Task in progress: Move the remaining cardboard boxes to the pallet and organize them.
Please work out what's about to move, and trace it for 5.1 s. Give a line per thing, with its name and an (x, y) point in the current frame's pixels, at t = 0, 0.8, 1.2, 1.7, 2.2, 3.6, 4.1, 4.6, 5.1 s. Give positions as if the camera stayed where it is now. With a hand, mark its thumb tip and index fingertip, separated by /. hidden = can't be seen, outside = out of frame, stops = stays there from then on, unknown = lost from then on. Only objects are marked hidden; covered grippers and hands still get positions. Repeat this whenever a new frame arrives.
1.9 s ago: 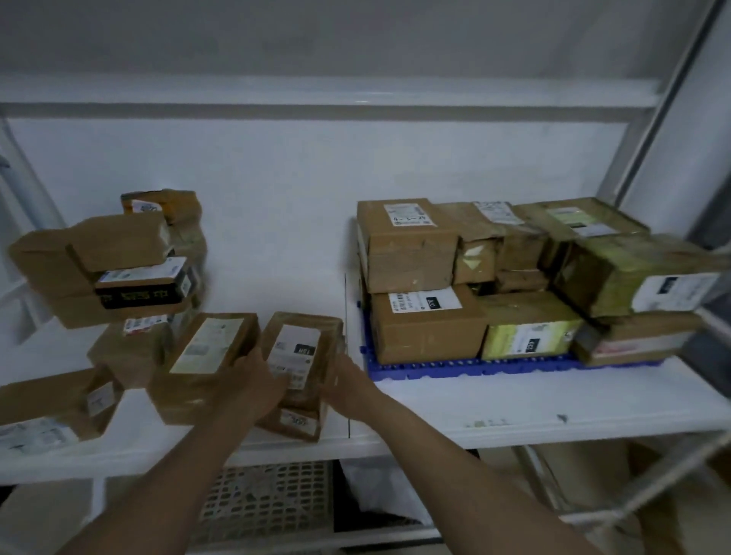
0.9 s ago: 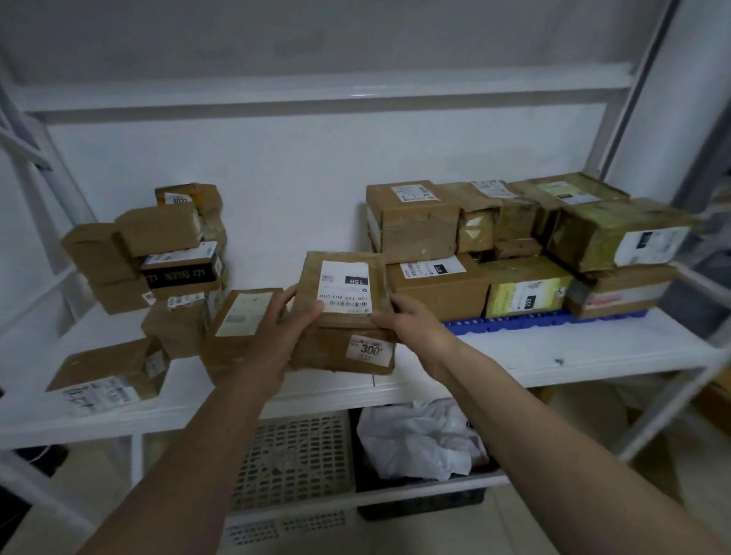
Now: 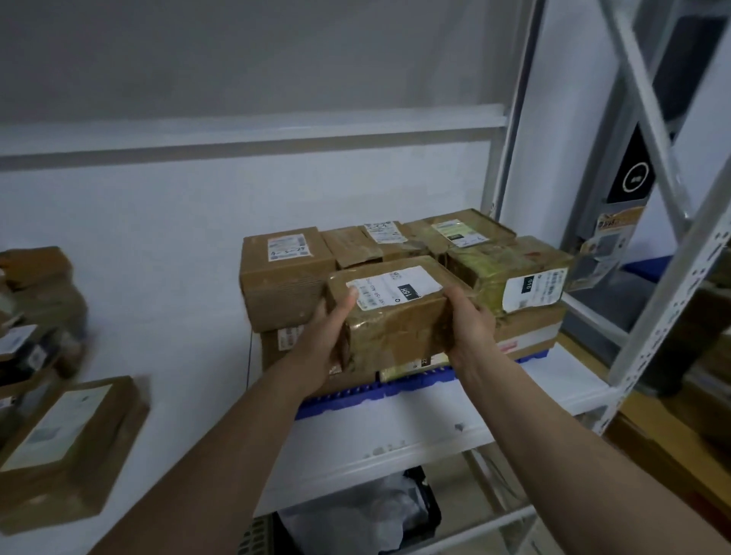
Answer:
left hand: (363, 293)/(358, 291) (399, 331)/(365, 288) (393, 331)/(359, 284) (394, 335)/(370, 298) (383, 301)/(358, 275) outside outside outside outside
right hand: (443, 285)/(458, 299) (451, 281)/(474, 315) (460, 293)/(474, 314) (449, 308)/(462, 320) (408, 310)/(406, 277) outside outside outside outside

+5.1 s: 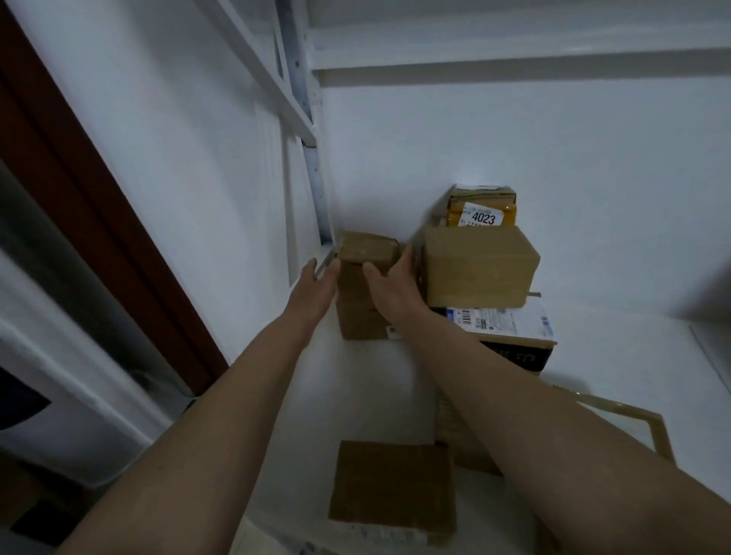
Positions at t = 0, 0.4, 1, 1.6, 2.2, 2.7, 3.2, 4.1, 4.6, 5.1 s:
small brown box with barcode label: (361, 263) (350, 268) (494, 193) outside outside outside outside outside stops
narrow brown box with handwritten label: (393, 490) (393, 490) (393, 490) (393, 490) (393, 490) (393, 490) (393, 490) (393, 490) (404, 481) (496, 471)
left hand: (337, 254)/(314, 254) (316, 259)/(317, 265) (486, 212)/(456, 226) outside outside outside outside (487, 479)/(463, 427) (374, 547)/(372, 441) (492, 519)/(488, 428)
right hand: (362, 260)/(412, 241) (346, 268)/(378, 250) (528, 189)/(576, 170) outside outside outside outside (533, 478)/(538, 426) (428, 548)/(439, 448) (542, 532)/(550, 421)

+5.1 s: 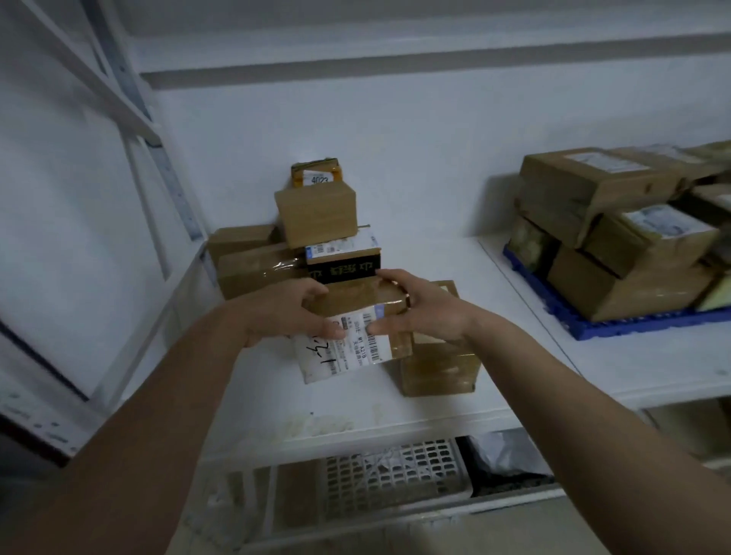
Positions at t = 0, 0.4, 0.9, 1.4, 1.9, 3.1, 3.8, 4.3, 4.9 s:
narrow brown box with handwritten label: (352, 330) (451, 287) (602, 214) (637, 205) (623, 206) (643, 195) (686, 163) outside (664, 133)
left hand: (341, 337)/(337, 300) (471, 282)/(429, 225) (632, 252)/(591, 173) (704, 178)/(617, 180) (682, 162)/(588, 185) (692, 154)/(631, 166) outside/(683, 146) (711, 157)/(657, 140) (616, 133)/(592, 143)
right hand: (369, 331)/(369, 279) (487, 279)/(500, 235) (685, 167)/(657, 198) outside/(697, 168) (711, 160)/(687, 184) (723, 152)/(703, 174) outside outside (688, 110)/(676, 108)

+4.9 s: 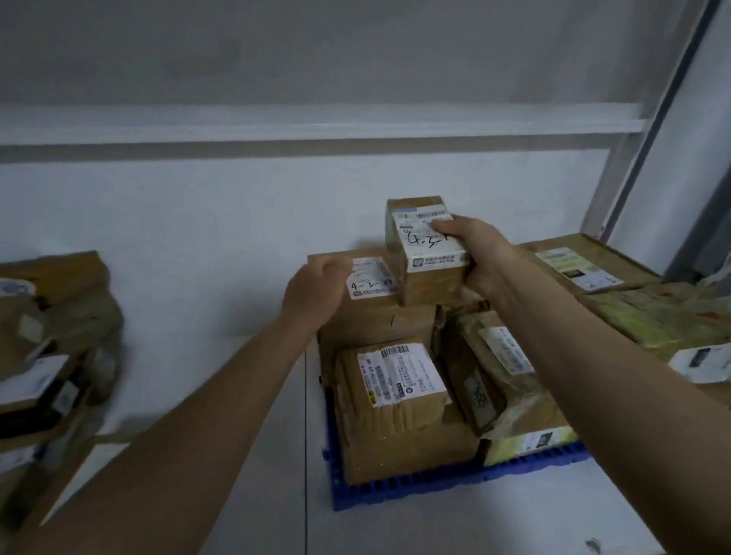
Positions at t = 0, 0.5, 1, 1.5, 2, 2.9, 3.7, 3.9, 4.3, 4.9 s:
narrow brown box with handwritten label: (425, 249) (340, 249) (339, 248) stops
brown box with pale green label: (80, 475) (80, 475) (80, 475) (80, 475) (87, 533) (110, 478) (398, 218) (454, 203) (421, 236) (399, 247)
left hand: (345, 255)/(341, 259) (305, 222)/(346, 235) (279, 232)/(290, 253) (155, 419)/(145, 405) outside outside/(34, 515) (386, 310)/(337, 241) (458, 239)/(428, 198) (425, 242)/(399, 198) (407, 252)/(382, 216)
right hand: (431, 231)/(424, 226) (344, 220)/(338, 230) (352, 209)/(353, 222) (147, 440)/(163, 390) outside (46, 549)/(111, 472) (453, 213)/(446, 191) (523, 179)/(512, 182) (472, 207)/(464, 223) (445, 216)/(437, 236)

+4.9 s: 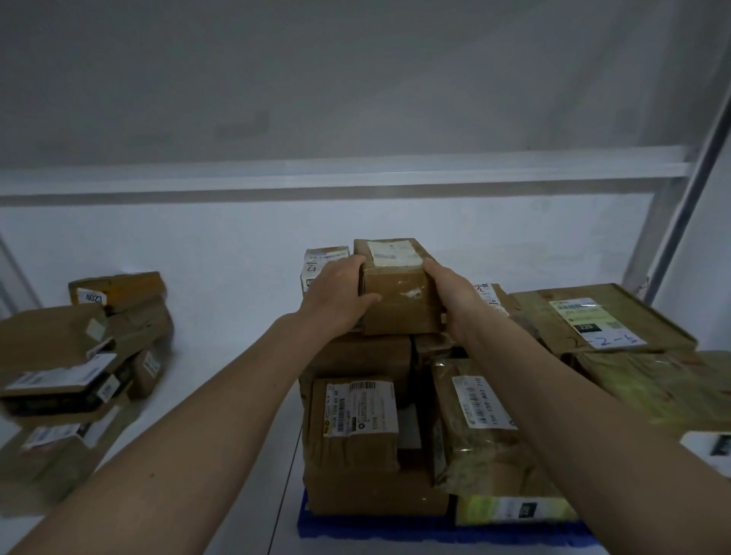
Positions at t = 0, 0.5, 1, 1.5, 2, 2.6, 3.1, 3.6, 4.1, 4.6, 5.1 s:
plain tan cardboard box: (51, 338) (51, 338) (51, 338) (51, 338) (51, 338) (45, 337) (60, 327) (92, 359) (189, 397) (406, 366) (527, 321)
left hand: (381, 292)/(364, 257) (362, 268)/(356, 240) (184, 402)/(175, 381) outside outside outside outside/(16, 331) (28, 367)/(29, 375) (136, 428)/(141, 409) (372, 391)/(357, 335) (488, 320)/(472, 269)
right hand: (423, 260)/(414, 278) (400, 252)/(413, 225) (197, 416)/(209, 374) (15, 543)/(55, 472) outside (13, 350)/(52, 332) (28, 317)/(80, 309) (58, 366)/(97, 369) (157, 420)/(219, 395) (415, 346)/(464, 329) (544, 331)/(581, 276)

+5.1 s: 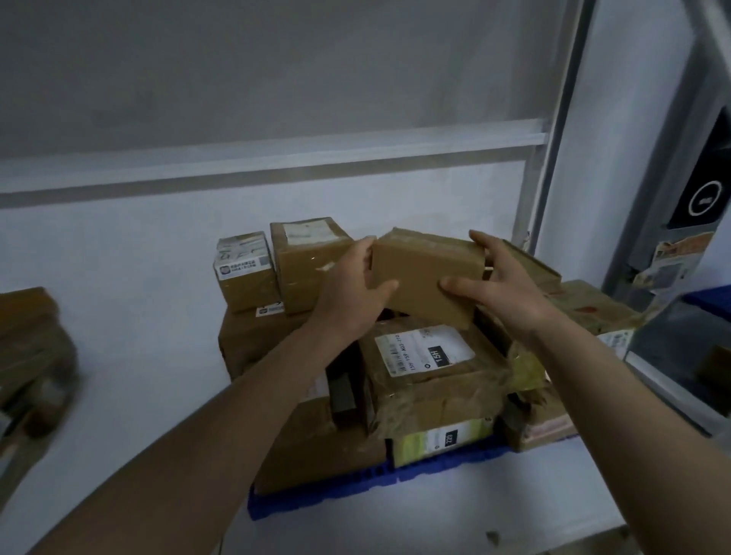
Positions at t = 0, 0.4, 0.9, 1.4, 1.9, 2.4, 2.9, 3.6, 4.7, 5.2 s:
plain tan cardboard box: (427, 276) (400, 242) (387, 245) (381, 244) (370, 248) (370, 248) hidden hidden hidden hidden
black-sided box with white label: outside outside outside outside outside outside outside outside outside (92, 471)
left hand: (394, 279)/(376, 236) (365, 221)/(364, 206) (371, 229)/(372, 237) (363, 229)/(361, 234) (338, 217)/(336, 205) (74, 401)/(50, 392) outside outside outside outside
right hand: (438, 281)/(465, 231) (412, 254)/(436, 208) (398, 254)/(398, 223) (389, 247)/(406, 213) (357, 226)/(348, 194) (123, 402)/(113, 332) outside outside outside (16, 547)/(88, 475)

